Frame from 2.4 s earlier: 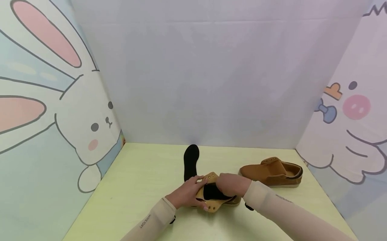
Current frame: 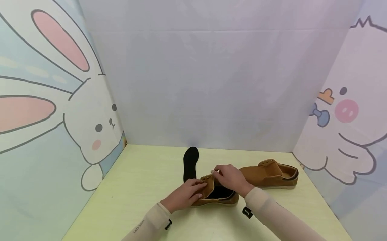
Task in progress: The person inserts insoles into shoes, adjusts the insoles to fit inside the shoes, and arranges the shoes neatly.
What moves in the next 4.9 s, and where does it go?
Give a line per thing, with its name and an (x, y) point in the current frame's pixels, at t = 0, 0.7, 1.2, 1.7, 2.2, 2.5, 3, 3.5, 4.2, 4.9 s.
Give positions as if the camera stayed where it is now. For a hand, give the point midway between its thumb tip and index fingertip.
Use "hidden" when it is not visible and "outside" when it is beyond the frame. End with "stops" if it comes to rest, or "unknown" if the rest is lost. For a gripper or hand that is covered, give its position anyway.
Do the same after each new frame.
brown leather shoe: (209, 193) (209, 193) (207, 192) (208, 192) (208, 191) (208, 190) (207, 193) (207, 193) (223, 160) (252, 143)
left hand: (204, 192) (207, 190) (209, 191) (209, 193) (208, 193) (203, 194) (187, 185) (183, 182) (178, 179) (181, 181)
right hand: (213, 177) (211, 180) (212, 182) (213, 182) (217, 190) (216, 193) (217, 196) (217, 195) (235, 161) (263, 143)

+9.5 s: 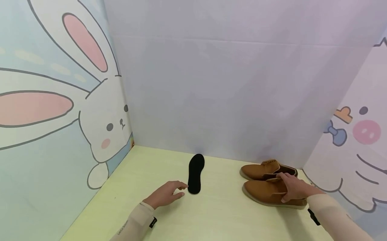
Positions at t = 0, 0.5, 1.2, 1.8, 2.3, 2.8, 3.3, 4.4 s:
brown leather shoe: (274, 192) (274, 192) (263, 192) (240, 197) (235, 195) (231, 188) (231, 188) (228, 185)
black insole: (195, 173) (195, 173) (195, 173) (195, 173) (195, 173) (195, 173) (195, 173) (205, 189)
left hand: (185, 193) (185, 193) (187, 193) (186, 193) (187, 193) (191, 195) (192, 196) (210, 216)
right hand: (282, 191) (282, 192) (268, 191) (244, 194) (238, 191) (235, 184) (232, 178) (225, 186)

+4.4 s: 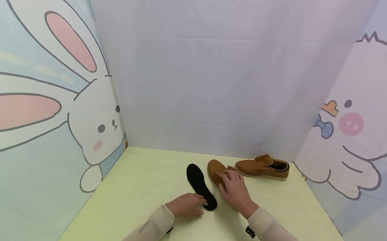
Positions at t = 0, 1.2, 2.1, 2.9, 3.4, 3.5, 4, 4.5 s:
black insole: (201, 186) (211, 198) (224, 215) stops
left hand: (206, 213) (220, 184) (223, 184) (220, 185) (221, 189) (222, 190) (224, 188) (224, 187)
right hand: (220, 182) (221, 220) (238, 228) (238, 175) (241, 178) stops

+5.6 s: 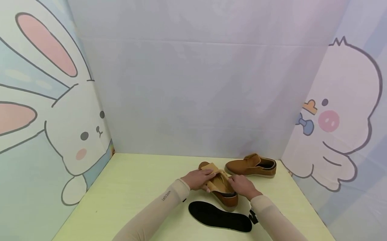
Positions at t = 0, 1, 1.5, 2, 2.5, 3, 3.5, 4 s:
right hand: (230, 184) (227, 184) (222, 177) (224, 171) (226, 176) (223, 216) (218, 223) (220, 220)

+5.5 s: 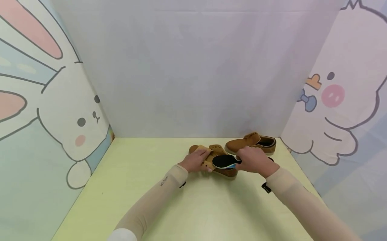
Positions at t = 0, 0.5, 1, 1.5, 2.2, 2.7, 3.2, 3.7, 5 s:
black insole: (233, 161) (223, 158) (218, 158) (213, 157) (209, 158) hidden hidden hidden hidden
right hand: (243, 167) (231, 161) (228, 162) (221, 161) (211, 160) (209, 160) (211, 162) stops

